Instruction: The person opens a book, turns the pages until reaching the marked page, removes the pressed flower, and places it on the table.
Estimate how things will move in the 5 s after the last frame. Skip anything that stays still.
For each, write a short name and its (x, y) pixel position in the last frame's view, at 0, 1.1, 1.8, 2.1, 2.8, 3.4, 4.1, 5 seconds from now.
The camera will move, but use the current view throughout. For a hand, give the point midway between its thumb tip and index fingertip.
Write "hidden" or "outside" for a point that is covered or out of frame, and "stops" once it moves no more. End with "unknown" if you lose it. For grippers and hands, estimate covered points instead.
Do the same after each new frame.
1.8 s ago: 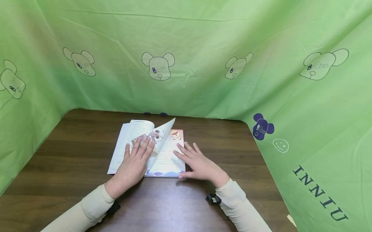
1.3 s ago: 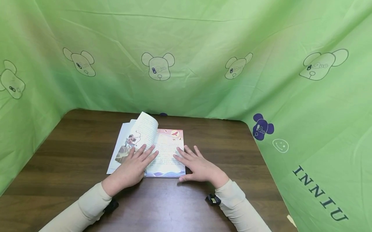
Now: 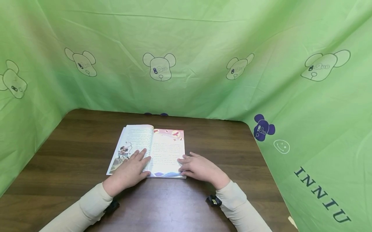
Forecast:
left hand: (160, 165) (161, 161) (157, 154) (159, 158) (158, 165) (160, 165) stops
right hand: (191, 174) (188, 157) (187, 160) (187, 162) (186, 167) (187, 170) (194, 170) (190, 155)

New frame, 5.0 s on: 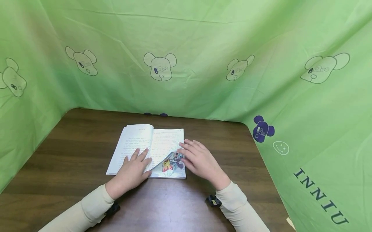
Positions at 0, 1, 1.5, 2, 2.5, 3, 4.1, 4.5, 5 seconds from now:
left hand: (161, 165) (156, 154) (161, 161) (157, 165) (158, 163) (161, 166) (159, 156) (156, 153) (159, 157)
right hand: (189, 155) (187, 163) (186, 169) (186, 170) (186, 170) (190, 171) (190, 151) (187, 158) (186, 166)

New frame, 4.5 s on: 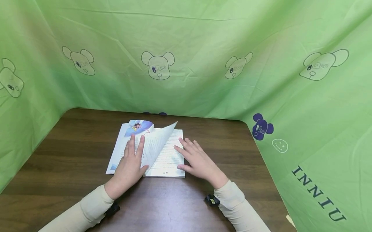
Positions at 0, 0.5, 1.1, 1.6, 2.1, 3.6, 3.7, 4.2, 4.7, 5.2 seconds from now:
left hand: (155, 152) (158, 156) (158, 163) (159, 164) (159, 165) (157, 152) (156, 151) (156, 154) (158, 160) (158, 161)
right hand: (186, 156) (185, 164) (185, 168) (185, 169) (191, 172) (186, 155) (185, 158) (185, 165) (185, 169) (185, 170)

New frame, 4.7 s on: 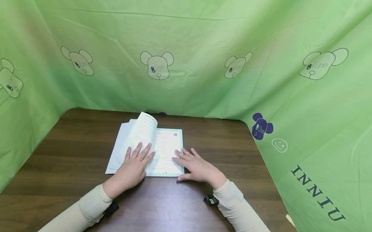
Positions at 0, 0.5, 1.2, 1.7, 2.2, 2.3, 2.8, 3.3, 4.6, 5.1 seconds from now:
right hand: (185, 169) (185, 170) (190, 170) (187, 163) (186, 153) (186, 154) (183, 165) (184, 170) (185, 170) (189, 169)

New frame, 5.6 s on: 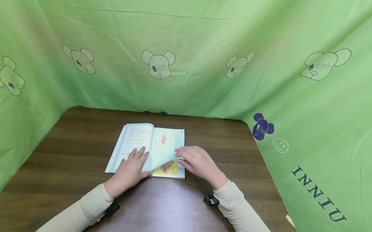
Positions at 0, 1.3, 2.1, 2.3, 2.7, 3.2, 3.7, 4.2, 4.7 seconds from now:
left hand: (160, 163) (158, 155) (159, 163) (158, 163) (160, 165) (162, 167) (163, 168) (160, 158) (159, 153)
right hand: (186, 159) (184, 169) (184, 170) unknown

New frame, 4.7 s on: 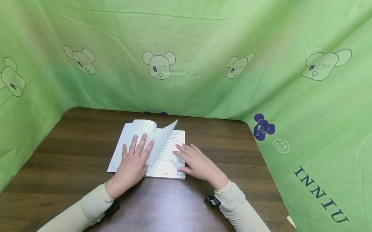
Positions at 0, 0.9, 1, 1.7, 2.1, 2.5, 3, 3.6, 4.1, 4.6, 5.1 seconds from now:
left hand: (159, 154) (159, 163) (158, 164) (161, 166) (162, 167) (162, 169) (162, 166) (159, 153) (159, 155) (158, 157) (154, 159)
right hand: (185, 161) (185, 169) (185, 170) (185, 170) (191, 172) (190, 166) (188, 157) (187, 153) (184, 162) unknown

